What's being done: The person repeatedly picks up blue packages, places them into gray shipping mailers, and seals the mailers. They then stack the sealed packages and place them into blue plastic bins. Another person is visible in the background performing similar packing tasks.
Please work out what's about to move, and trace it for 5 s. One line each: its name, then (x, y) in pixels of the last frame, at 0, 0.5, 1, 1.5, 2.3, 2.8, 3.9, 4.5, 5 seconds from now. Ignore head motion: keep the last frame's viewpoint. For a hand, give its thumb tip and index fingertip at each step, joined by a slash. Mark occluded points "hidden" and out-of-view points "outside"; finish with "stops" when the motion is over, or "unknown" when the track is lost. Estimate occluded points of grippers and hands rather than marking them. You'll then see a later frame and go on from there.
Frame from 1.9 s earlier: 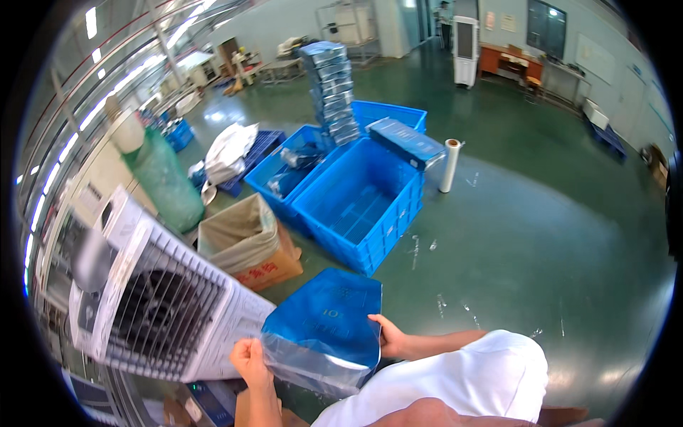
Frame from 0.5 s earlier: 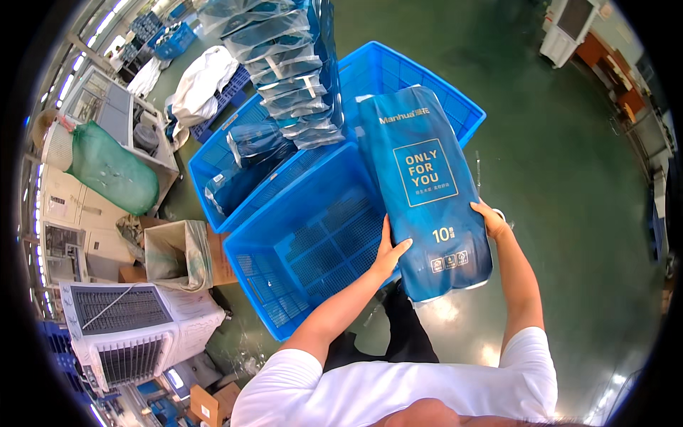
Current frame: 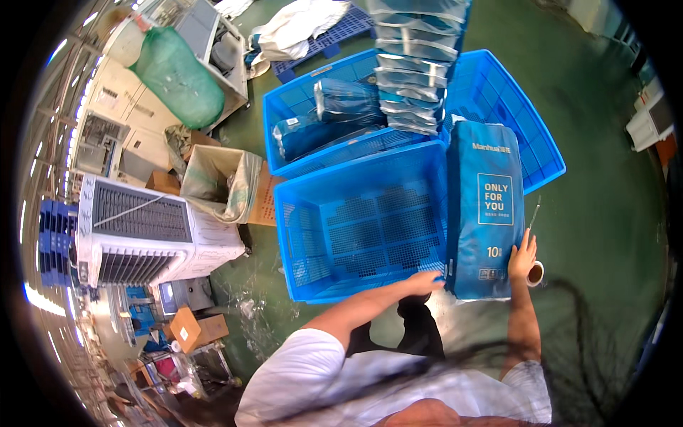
blue tissue package: (486, 208) (463, 210) stops
blue tissue package: (350, 101) (350, 101) (350, 101) (350, 101) (350, 101) (346, 98) (246, 260) (503, 217) (494, 205)
left hand: (441, 285)/(438, 277) (302, 356)/(300, 350) (291, 352)/(296, 355) (244, 329)/(247, 327) (228, 287)/(231, 289) (227, 273)/(230, 276) (255, 222)/(270, 226) (480, 153)/(487, 162) (349, 171)/(347, 171)
right hand: (515, 246)/(527, 231) (383, 329)/(384, 324) (356, 250)/(358, 252) (293, 272)/(293, 270) (323, 129)/(327, 129) (335, 115)/(336, 117) (276, 349)/(279, 360) (521, 324)/(514, 325) (422, 365)/(421, 362)

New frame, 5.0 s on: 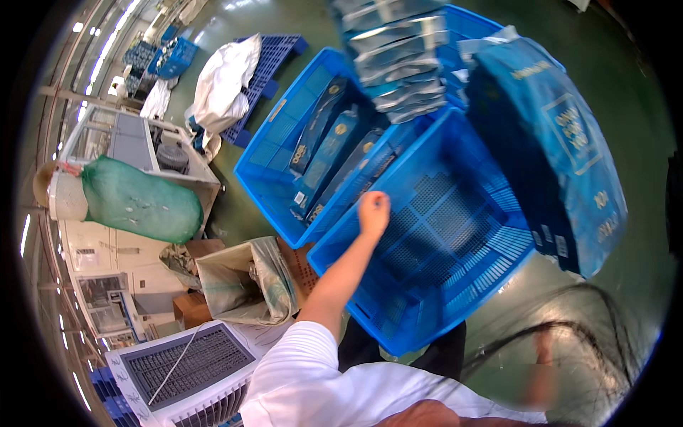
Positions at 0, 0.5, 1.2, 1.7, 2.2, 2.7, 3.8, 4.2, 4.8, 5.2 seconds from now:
blue tissue package: (326, 158) (326, 158) (306, 160) (241, 238) (607, 215) (558, 131) (569, 130) stops
blue tissue package: (347, 176) (347, 176) (347, 176) (347, 176) (347, 176) (347, 176) (347, 176) (341, 169) (227, 192) (446, 297)
left hand: (383, 200)/(381, 200) (314, 200)/(300, 181) (300, 172)/(293, 150) (172, 298)/(163, 236) (492, 349)/(492, 220) (577, 193)/(547, 165) (340, 205)/(334, 182) (331, 203)/(328, 176) (222, 218)/(236, 188) outside
right hand: (550, 330)/(547, 328) (413, 358)/(414, 357) (400, 371)/(403, 369) (305, 314)/(312, 290) (585, 345)/(584, 283) (609, 153)/(620, 131) (388, 374)/(400, 365) (388, 368)/(396, 363) (372, 338)/(383, 322) (423, 353)/(434, 309)

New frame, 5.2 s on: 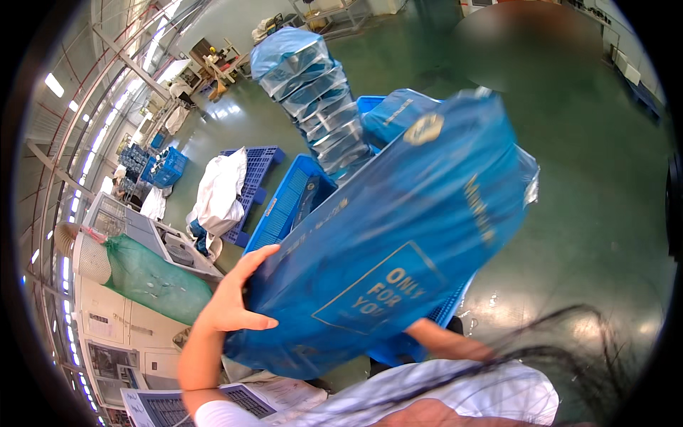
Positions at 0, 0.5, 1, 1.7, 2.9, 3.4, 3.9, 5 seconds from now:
blue tissue package: (374, 246) (466, 90) (447, 130) (478, 137) (471, 114) hidden hidden hidden
left hand: (272, 322)/(275, 247) (482, 174)/(438, 137) (439, 185)/(431, 184) (430, 160)/(422, 170) (429, 396)/(423, 396) (444, 419)/(439, 416) outside unknown
right hand: (391, 312)/(392, 286) (519, 46)/(506, 49) (453, 137)/(457, 107) (542, 161)/(539, 154) (462, 352)/(459, 348) (445, 284)/(444, 280) outside unknown

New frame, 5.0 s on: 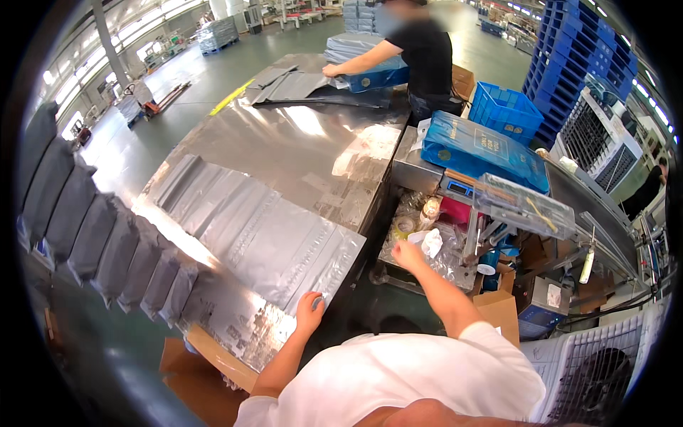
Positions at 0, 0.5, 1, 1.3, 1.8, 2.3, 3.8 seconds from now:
blue tissue package: (486, 153) (484, 155) (376, 139) (304, 147) (294, 147) (290, 111) (292, 148)
left hand: (322, 303)/(320, 295) (288, 291)/(284, 287) (294, 216)/(292, 213) (297, 191)/(295, 193) (315, 201)/(315, 203) (275, 137)/(280, 139) (259, 177)/(259, 166)
right hand: (394, 251)/(398, 252) (425, 156)/(427, 156) (314, 135)/(315, 136) (344, 126)/(348, 131) (349, 168)/(348, 169) (328, 113)/(328, 115) (347, 119)/(328, 127)

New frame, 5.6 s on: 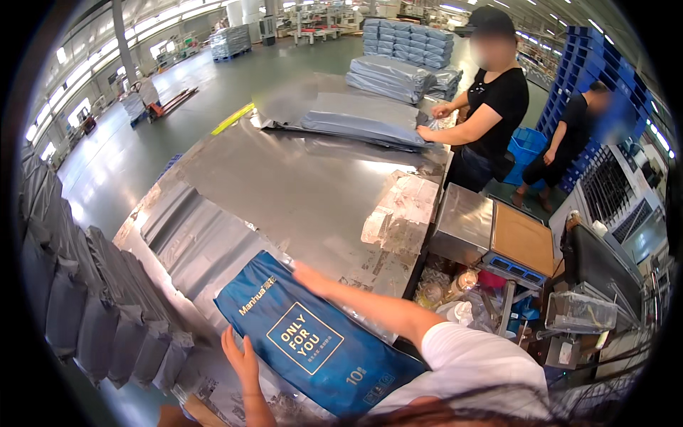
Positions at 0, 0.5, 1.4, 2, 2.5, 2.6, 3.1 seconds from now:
left hand: (248, 345)/(238, 338) (261, 298)/(243, 282) (233, 313)/(217, 302) (224, 324)/(222, 321) (211, 315)/(209, 312) (211, 319)/(209, 317) (233, 337)/(237, 339)
right hand: (296, 286)/(298, 271) (622, 200)/(597, 194) (319, 327)/(318, 300) (272, 263)/(274, 260) (260, 254)/(262, 253) (262, 254)/(265, 253) (284, 276)/(287, 276)

